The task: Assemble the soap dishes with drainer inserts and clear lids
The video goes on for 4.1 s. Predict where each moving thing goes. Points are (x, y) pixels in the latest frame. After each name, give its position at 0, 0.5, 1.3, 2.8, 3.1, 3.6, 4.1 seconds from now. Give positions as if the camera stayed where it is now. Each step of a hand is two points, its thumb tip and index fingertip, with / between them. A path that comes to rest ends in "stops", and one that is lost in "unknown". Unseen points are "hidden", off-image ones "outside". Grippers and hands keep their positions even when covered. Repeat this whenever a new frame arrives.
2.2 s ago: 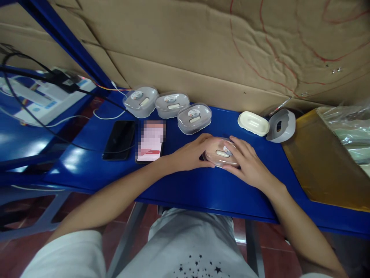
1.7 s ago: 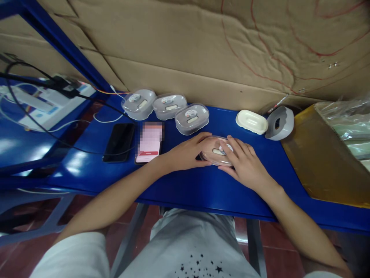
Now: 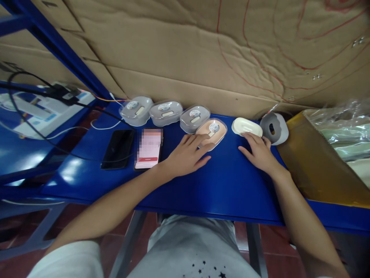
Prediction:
grey slotted soap dish insert: (274, 128) (271, 129) (229, 155) (223, 165) (222, 164) (221, 160) (219, 161)
cream soap dish tray: (247, 128) (238, 154) (230, 159) hidden hidden hidden hidden
clear lid with sticker: hidden hidden (270, 119) (246, 127) (238, 145) (226, 154) (220, 159)
left hand: (208, 156)/(214, 147) (216, 183)/(228, 168) (215, 170)/(223, 157) (213, 180)/(224, 163) (216, 182)/(225, 148) (216, 174)/(223, 156) (207, 173)/(217, 158)
right hand: (240, 146)/(239, 135) (265, 138)/(279, 123) (234, 170)/(228, 164) (265, 132)/(265, 122) (258, 146)/(250, 131) (236, 153)/(236, 140) (230, 159)/(223, 144)

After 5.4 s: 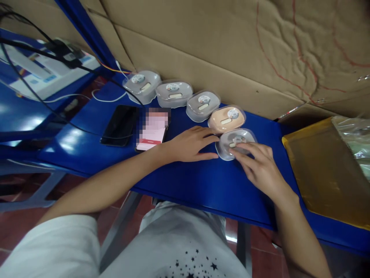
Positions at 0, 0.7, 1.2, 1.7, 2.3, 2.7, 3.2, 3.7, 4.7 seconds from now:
pink slotted soap dish insert: (227, 119) (227, 119) (227, 119) (227, 119) (227, 119) (227, 119) (227, 119) (235, 114) (240, 135)
clear lid with sticker: (227, 117) (227, 117) (227, 117) (227, 117) (227, 117) (227, 117) (227, 117) (237, 111) (247, 117)
grey slotted soap dish insert: (236, 145) (255, 132) (255, 132) (255, 132) (255, 138) (260, 143) (254, 145) (256, 142) (278, 132)
clear lid with sticker: (236, 143) (256, 129) (257, 130) (257, 130) (255, 136) (261, 140) (269, 134) (277, 131) hidden
left hand: (217, 157)/(220, 143) (213, 152)/(212, 145) (209, 152)/(212, 146) (210, 151)/(213, 146) (204, 130)/(208, 114) (216, 134)/(221, 119) (242, 151)/(244, 144) (243, 134)/(247, 117) (240, 121)/(241, 115)
right hand: (243, 160)/(229, 150) (249, 145)/(249, 135) unknown

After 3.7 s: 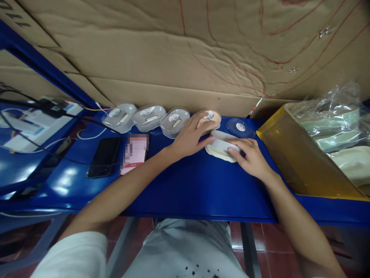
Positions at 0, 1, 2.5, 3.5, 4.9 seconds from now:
pink slotted soap dish insert: (206, 122) (216, 139) (213, 126) (214, 136) (239, 142)
clear lid with sticker: (207, 119) (215, 122) (212, 122) stops
grey slotted soap dish insert: (225, 143) (242, 129) (242, 129) (242, 129) hidden
cream soap dish tray: (222, 153) (217, 156) (223, 147) (242, 127) (245, 123)
grey slotted soap dish insert: (175, 123) (175, 123) (175, 123) (175, 123) (185, 140)
clear lid with sticker: (175, 120) (175, 120) (175, 120) (175, 120) (189, 136)
left hand: (213, 138)/(214, 123) (208, 127)/(210, 122) (206, 132)/(208, 128) (209, 143)/(217, 137) (185, 140)/(189, 133)
right hand: (229, 149)/(225, 144) (217, 161)/(215, 151) (227, 154)/(222, 148) (243, 138)/(244, 137) (199, 159)/(192, 146)

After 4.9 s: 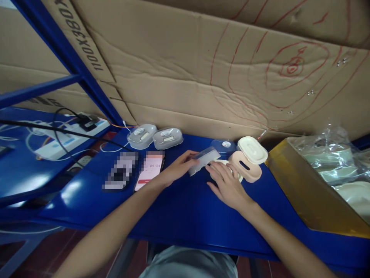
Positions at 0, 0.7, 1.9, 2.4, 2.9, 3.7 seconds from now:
grey slotted soap dish insert: (204, 161) (207, 175) (212, 146) (192, 135) stops
clear lid with sticker: (203, 158) (203, 155) (191, 141) hidden hidden hidden
cream soap dish tray: hidden hidden (223, 165) (218, 163) (212, 161) (212, 161)
grey slotted soap dish insert: (168, 139) (168, 139) (168, 139) (171, 136) (190, 141) (217, 155)
clear lid with sticker: (168, 137) (168, 137) (168, 137) (171, 134) (188, 140) (199, 143)
left hand: (201, 161)/(203, 155) (200, 165)/(202, 151) (196, 162)/(202, 148) (171, 143)/(169, 130) (183, 140)/(185, 137) (196, 148)/(198, 138)
right hand: (211, 181)/(207, 167) (217, 184)/(208, 181) (229, 182)/(219, 178) unknown

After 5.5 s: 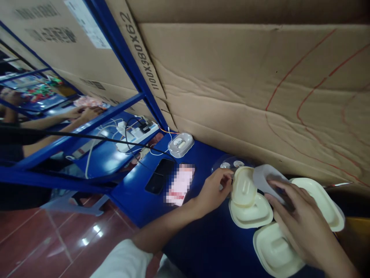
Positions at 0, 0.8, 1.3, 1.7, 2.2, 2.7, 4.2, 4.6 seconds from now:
cream soap dish tray: (277, 249) (277, 249) (277, 249) (277, 249) (277, 249) (277, 249) outside outside
grey slotted soap dish insert: (271, 182) (265, 195) (271, 210) (276, 221) stops
cream soap dish tray: (244, 188) (250, 215) stops
grey slotted soap dish insert: (181, 144) (196, 146) (234, 189) (289, 169) (249, 169) (270, 168) (266, 176) (266, 176)
clear lid with sticker: (180, 142) (194, 144) (224, 165) (239, 182) (229, 200) (229, 200) (226, 233) hidden
cream soap dish tray: hidden hidden hidden (280, 174) (245, 167) (240, 169) (239, 201) (240, 202)
left hand: (230, 181)/(232, 177) (199, 155)/(190, 138) (220, 173)/(226, 164) (237, 190)/(240, 167) (256, 181)/(247, 155) (243, 182)/(237, 154) (226, 246)/(230, 243) (237, 200)/(242, 189)
right hand: (268, 197)/(269, 183) (236, 195)/(233, 175) (253, 194)/(239, 183) (277, 179)/(285, 178) (248, 185)/(251, 173) (277, 185)/(268, 170) outside/(255, 269) outside

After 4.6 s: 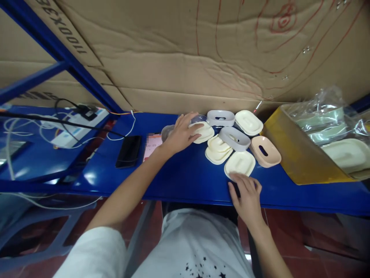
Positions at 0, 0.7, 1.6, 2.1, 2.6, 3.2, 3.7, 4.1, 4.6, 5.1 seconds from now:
cream soap dish tray: (239, 164) (198, 180) (205, 179) (196, 169) (193, 172) (190, 179) (189, 179) (188, 181) (192, 170) (193, 172)
grey slotted soap dish insert: (169, 134) (169, 134) (169, 134) (169, 134) (171, 133) (186, 153) (203, 154) (199, 152) (202, 151) (184, 163)
grey slotted soap dish insert: (234, 139) (234, 139) (240, 131) (243, 135) stops
cream soap dish tray: (220, 145) (220, 145) (238, 147) (238, 163) (238, 159) stops
left hand: (201, 135)/(203, 127) (192, 194)/(201, 177) (200, 193)/(201, 171) (192, 180)/(192, 164) (189, 185)/(188, 165) (183, 194)/(178, 165) (184, 196)/(181, 165) (181, 197)/(177, 169) (185, 187)/(182, 156) (184, 184)/(182, 155)
right hand: (231, 184)/(229, 175) (224, 186)/(206, 186) (249, 143)/(246, 132) (235, 147)/(230, 140) (186, 151)/(180, 143) (212, 149)/(206, 149) (217, 171)/(217, 148) (210, 174)/(206, 156) (221, 173)/(218, 161) (210, 181)/(202, 172)

